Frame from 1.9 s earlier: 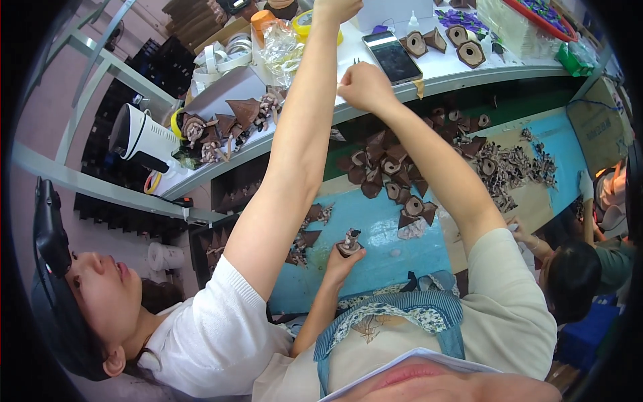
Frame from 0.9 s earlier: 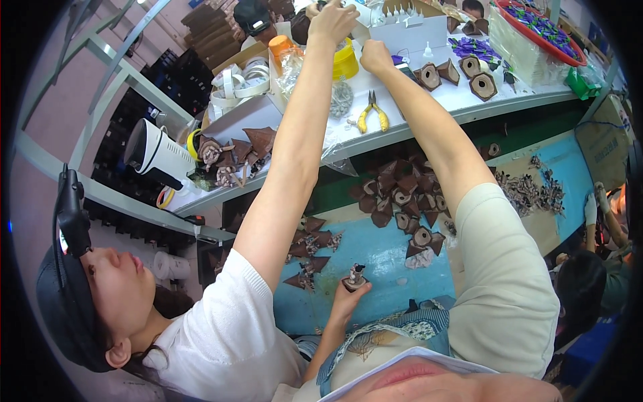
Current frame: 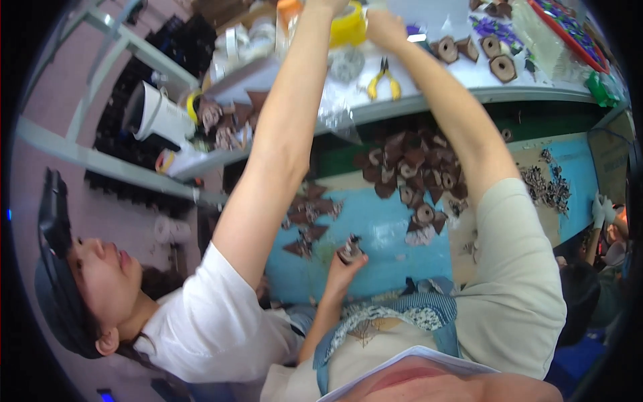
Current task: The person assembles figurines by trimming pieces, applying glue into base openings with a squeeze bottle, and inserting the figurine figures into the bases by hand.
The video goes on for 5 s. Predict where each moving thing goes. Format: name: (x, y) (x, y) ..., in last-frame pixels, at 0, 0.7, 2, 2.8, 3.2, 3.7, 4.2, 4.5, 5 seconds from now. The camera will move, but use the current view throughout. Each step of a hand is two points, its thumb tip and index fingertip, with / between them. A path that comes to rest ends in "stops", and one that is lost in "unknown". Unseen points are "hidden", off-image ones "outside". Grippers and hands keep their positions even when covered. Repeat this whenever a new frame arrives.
assembled figurine on brown base: (350, 251) (377, 269) (319, 251) (319, 251) (319, 251) hidden hidden hidden hidden
glue squeeze bottle: hidden hidden (449, 233) (426, 272) (415, 283) (413, 286) (415, 288) (416, 287) (437, 260)
brown cone-shaped base: (425, 214) (425, 214) (428, 203) (378, 271) (375, 277) (377, 277) (381, 277) (383, 277) (372, 262)
left hand: (363, 251)/(355, 242) (395, 280)/(381, 252) (423, 202)/(424, 194) (398, 291)/(390, 252) (395, 300)/(389, 258) (397, 300)/(390, 259) (400, 300)/(394, 261) (400, 300)/(396, 262) (392, 275)/(375, 241)
right hand: (363, 27)/(361, 21) (387, 270)/(376, 249) (444, 241)/(444, 230) (425, 280)/(430, 261) (414, 291)/(417, 277) (414, 294)/(415, 280) (417, 295)/(417, 281) (417, 295)/(418, 281) (437, 272)/(441, 250)

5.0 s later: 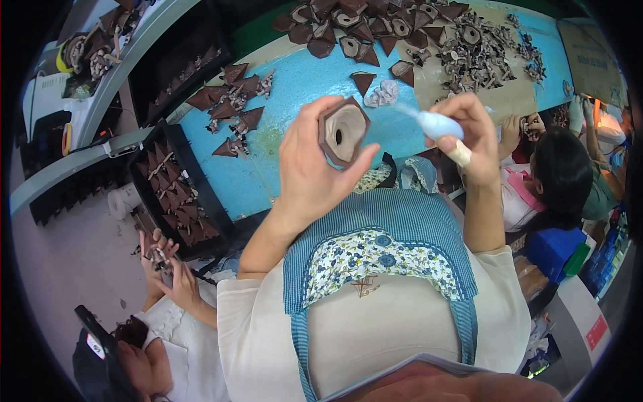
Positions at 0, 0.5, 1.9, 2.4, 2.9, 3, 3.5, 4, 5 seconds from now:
glue squeeze bottle: (437, 125) (372, 121) hidden hidden hidden hidden hidden hidden hidden
brown cone-shaped base: (344, 133) (312, 106) (359, 130) (328, 118) (331, 123) (331, 117) (334, 120) (375, 135) (375, 148)
small character figure: hidden hidden (413, 145) (391, 128) (395, 125) (392, 123) (404, 120) (416, 132) (397, 144)
left hand: (373, 152)/(339, 100) (341, 113)/(314, 83) (392, 164)/(369, 99) (371, 126)/(352, 100) (376, 126)/(355, 105) (372, 122)/(354, 104) (382, 133)/(355, 109) (405, 171)/(383, 108) (404, 186)/(393, 122)
right hand: (442, 142)/(439, 111) (376, 129)/(366, 118) (413, 136)/(389, 121) (379, 147)/(395, 108) (383, 135)/(397, 111) (382, 132)/(393, 116) (391, 137)/(394, 107) (406, 150)/(412, 122) (399, 163)/(390, 135)

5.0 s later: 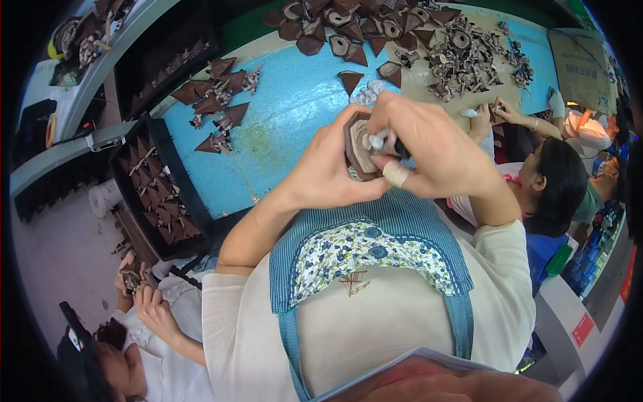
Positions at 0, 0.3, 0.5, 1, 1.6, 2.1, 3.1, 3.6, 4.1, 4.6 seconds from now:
glue squeeze bottle: hidden hidden hidden hidden hidden (357, 121) (391, 86) (425, 115) (411, 142) (412, 147)
brown cone-shaped base: (364, 147) (369, 150) (362, 150) (356, 137) (340, 131) (240, 134) (240, 155) stops
small character figure: (387, 144) (390, 142) (389, 134) (388, 118) (362, 123) (254, 129) (247, 147) stops
brown cone-shaped base: (350, 80) (350, 80) (350, 80) (350, 80) (350, 80) (350, 80) (329, 105) (332, 120) (344, 129) (346, 131)
left hand: (390, 185)/(382, 121) (382, 196)/(394, 139) (386, 186)/(379, 131) (377, 159)/(361, 109) (365, 150)/(338, 111) (259, 134)/(245, 118) (330, 106)/(324, 94) (357, 149)/(327, 83) (375, 168)/(348, 96) (379, 169)/(352, 101)
right hand: (386, 162)/(380, 134) (390, 138)/(365, 115) (376, 130)/(341, 101) (374, 116)/(364, 70) (368, 135)/(369, 102) (370, 135)/(367, 112) (388, 97)/(381, 75) (421, 129)/(430, 96) (408, 157)/(414, 127) (417, 158)/(419, 136)

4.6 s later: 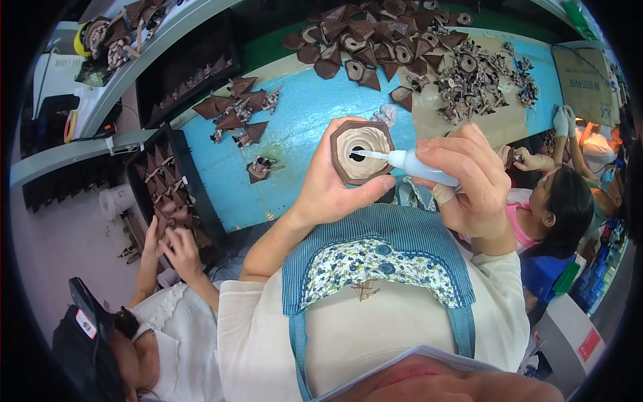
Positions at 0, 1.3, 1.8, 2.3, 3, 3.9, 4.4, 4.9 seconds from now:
glue squeeze bottle: (422, 166) (371, 143) stops
brown cone-shaped base: (362, 152) (329, 108) (350, 93) (338, 125) (343, 146) (381, 180) (376, 172) (273, 138)
small character figure: hidden hidden (421, 87) (397, 128) (414, 146) (399, 191) (392, 160) (293, 134)
left hand: (392, 187)/(368, 125) (351, 126)/(316, 88) (385, 98)/(329, 85) (359, 153)/(334, 97) (380, 188)/(342, 120) (398, 210)/(392, 152) (390, 212)/(398, 145) (286, 152)/(265, 125)
right hand: (426, 176)/(428, 155) (384, 145)/(375, 132) (406, 85)/(418, 90) (393, 140)/(400, 122) (404, 164)/(409, 137) (398, 205)/(399, 181) (401, 174)/(381, 149) (406, 147)/(392, 126)

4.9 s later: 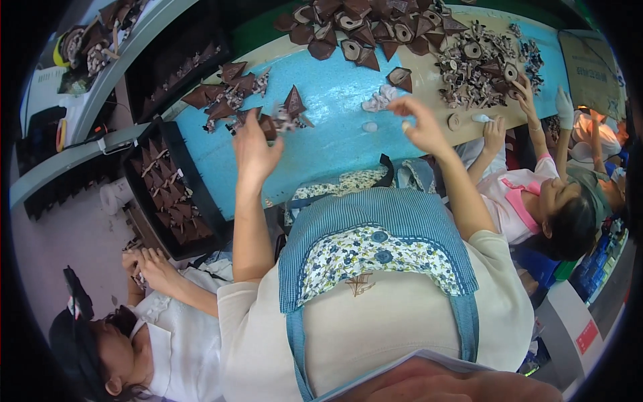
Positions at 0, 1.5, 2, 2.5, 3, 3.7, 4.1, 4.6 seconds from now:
glue squeeze bottle: (370, 127) (497, 148) (436, 242) (463, 227) (496, 250) (398, 142) (402, 138) hidden
small character figure: (285, 121) (305, 132) (305, 132) (305, 132) (305, 132) hidden hidden hidden
brown cone-shaped base: hidden (376, 140) (366, 171) (366, 170) (367, 170) (323, 141) (337, 122) (365, 98)
left hand: (280, 139)/(257, 113) (402, 177)/(384, 117) (397, 209)/(377, 143) (396, 206)/(374, 146) (393, 202)/(376, 148) (346, 150)/(328, 109) (370, 129)/(323, 102) (412, 107)/(343, 81)
right hand: (406, 130)/(391, 108) (457, 160)/(464, 130) (430, 202)/(437, 183) (436, 194)/(448, 174) (430, 199)/(443, 180) (378, 144)/(372, 132) (409, 136)/(403, 120) (451, 110)/(449, 95)

